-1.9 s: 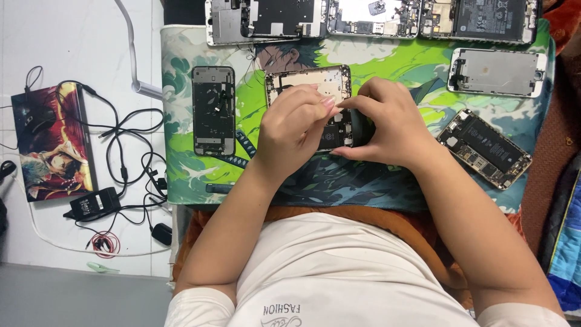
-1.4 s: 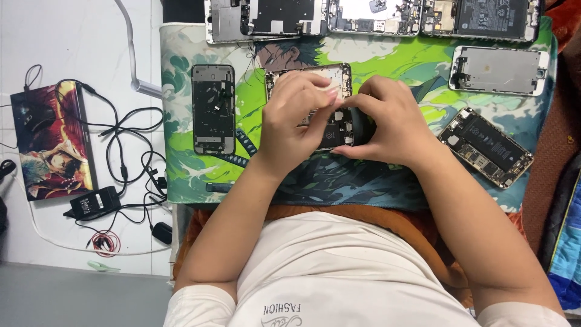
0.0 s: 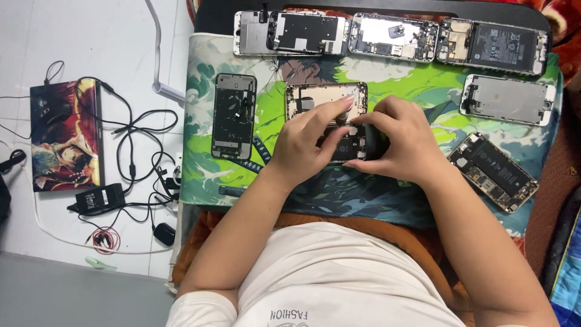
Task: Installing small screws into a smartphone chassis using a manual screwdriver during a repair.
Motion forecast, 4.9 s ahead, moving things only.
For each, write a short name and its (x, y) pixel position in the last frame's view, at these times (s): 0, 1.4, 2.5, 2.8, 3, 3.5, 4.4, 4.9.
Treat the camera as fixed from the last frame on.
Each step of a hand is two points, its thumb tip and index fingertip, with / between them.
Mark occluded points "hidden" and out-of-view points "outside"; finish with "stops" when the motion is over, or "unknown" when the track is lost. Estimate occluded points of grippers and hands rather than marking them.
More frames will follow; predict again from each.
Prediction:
small gray precision screwdriver: (342, 118) (324, 86) (312, 85) (319, 92) (323, 92) (315, 89) (335, 107) (333, 106)
left hand: (344, 123)/(351, 101) (333, 103)/(318, 69) (327, 102)/(305, 71) (330, 105)/(311, 71) (332, 105)/(315, 71) (333, 106)/(304, 71) (343, 116)/(331, 87) (343, 120)/(328, 88)
right hand: (349, 159)/(355, 122) (350, 131)/(359, 114) (342, 113)/(346, 111) (348, 108)/(346, 106) (354, 107)/(350, 105) (345, 118)/(344, 115) (348, 118)/(349, 118) (357, 159)/(368, 123)

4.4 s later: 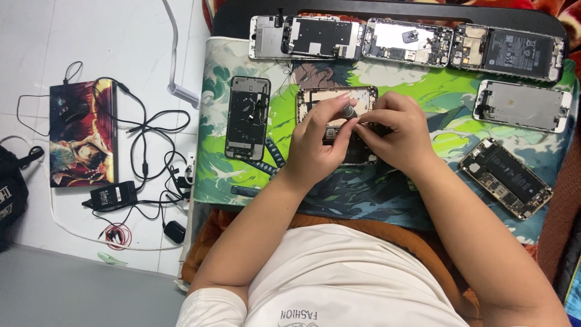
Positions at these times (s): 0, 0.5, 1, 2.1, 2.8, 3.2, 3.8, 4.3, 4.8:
small gray precision screwdriver: (348, 111) (346, 110) (370, 122) (373, 130) (373, 128) (373, 127) (372, 125) stops
left hand: (355, 120)/(345, 92) (354, 124)/(341, 92) (372, 133)/(375, 106) (377, 137)/(383, 112) (375, 136)/(383, 113) (374, 136)/(381, 112) (371, 135)/(378, 109) (371, 132)/(374, 104) (371, 131)/(374, 103)
right hand: (358, 122)/(360, 122) (367, 163)/(379, 127) (363, 162)/(380, 130) (374, 142)/(377, 138) (365, 166)/(380, 133) stops

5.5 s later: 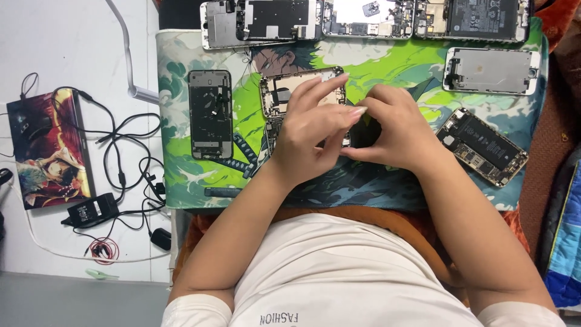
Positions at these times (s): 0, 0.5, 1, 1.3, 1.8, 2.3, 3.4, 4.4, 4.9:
small gray precision screwdriver: hidden hidden hidden hidden hidden (295, 76) (307, 83) (335, 103) (328, 109)
left hand: (355, 118)/(363, 117) (371, 123)/(368, 120) (375, 119)/(367, 121) (368, 125)/(365, 119) (369, 117)/(366, 121) (306, 91)/(292, 60) (319, 95)/(297, 62) (341, 110)/(333, 82) (336, 119)/(326, 91)
right hand: (342, 148)/(359, 114) (340, 146)/(360, 118) (341, 146)/(359, 115) (342, 145)/(361, 117) (341, 146)/(357, 113) (344, 152)/(356, 118) (347, 114)/(347, 101) (346, 113)/(349, 110) (338, 150)/(356, 114)

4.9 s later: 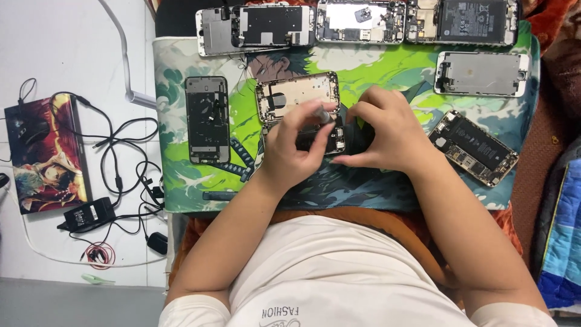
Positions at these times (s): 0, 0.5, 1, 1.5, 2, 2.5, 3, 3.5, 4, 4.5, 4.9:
small gray precision screwdriver: (322, 115) (335, 126) hidden hidden hidden (284, 83) (296, 88) (294, 90) (311, 99) (319, 107) (281, 86)
left hand: (330, 125)/(319, 99) (341, 133)/(340, 111) (359, 143)/(361, 134) (362, 135)/(358, 138) (353, 138)/(363, 141) (299, 99)/(277, 68) (307, 104)/(291, 72) (303, 103)/(287, 73) (322, 114)/(298, 81) (326, 118)/(309, 88) (294, 97)/(256, 67)
right hand: (334, 155)/(350, 120) (334, 155)/(350, 125) (338, 148)/(352, 128) (338, 149)/(352, 127) (335, 146)/(356, 125) (338, 157)/(349, 127) (338, 155)/(348, 128) (341, 145)/(347, 123) (335, 118)/(334, 117) (335, 118)/(334, 116) (329, 133)/(335, 111)

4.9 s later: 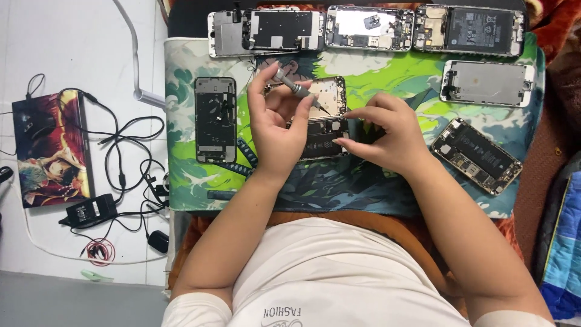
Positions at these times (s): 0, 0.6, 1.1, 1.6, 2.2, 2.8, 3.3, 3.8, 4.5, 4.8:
small gray precision screwdriver: (295, 87) (299, 104) (288, 103) (295, 106) (295, 106) hidden hidden hidden hidden hidden
left hand: (308, 99)/(273, 67) (312, 115)/(288, 89) (300, 114)/(277, 87) (304, 116)/(287, 89) (304, 117)/(288, 89) (317, 115)/(321, 110) (316, 113)/(322, 115) (317, 115)/(324, 118) (317, 110)/(316, 113) (320, 119)/(325, 109)
right hand: (340, 136)/(347, 114) (339, 153)/(351, 124) (340, 153)/(353, 128) stops

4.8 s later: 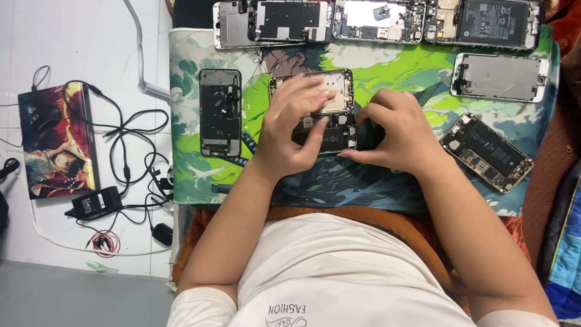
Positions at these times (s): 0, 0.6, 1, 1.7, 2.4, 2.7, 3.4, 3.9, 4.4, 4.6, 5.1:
small gray precision screwdriver: hidden hidden hidden (285, 92) (335, 118) (344, 125) hidden hidden hidden hidden (296, 81)
left hand: (324, 114)/(329, 104) (309, 128)/(326, 109) (309, 129)/(325, 103) (293, 101)/(257, 73) (344, 128)/(336, 103) (349, 134)/(349, 110) (367, 146)/(371, 129) (371, 138)/(369, 136) (371, 140)/(371, 140) (360, 142)/(373, 133) (303, 90)/(282, 62)

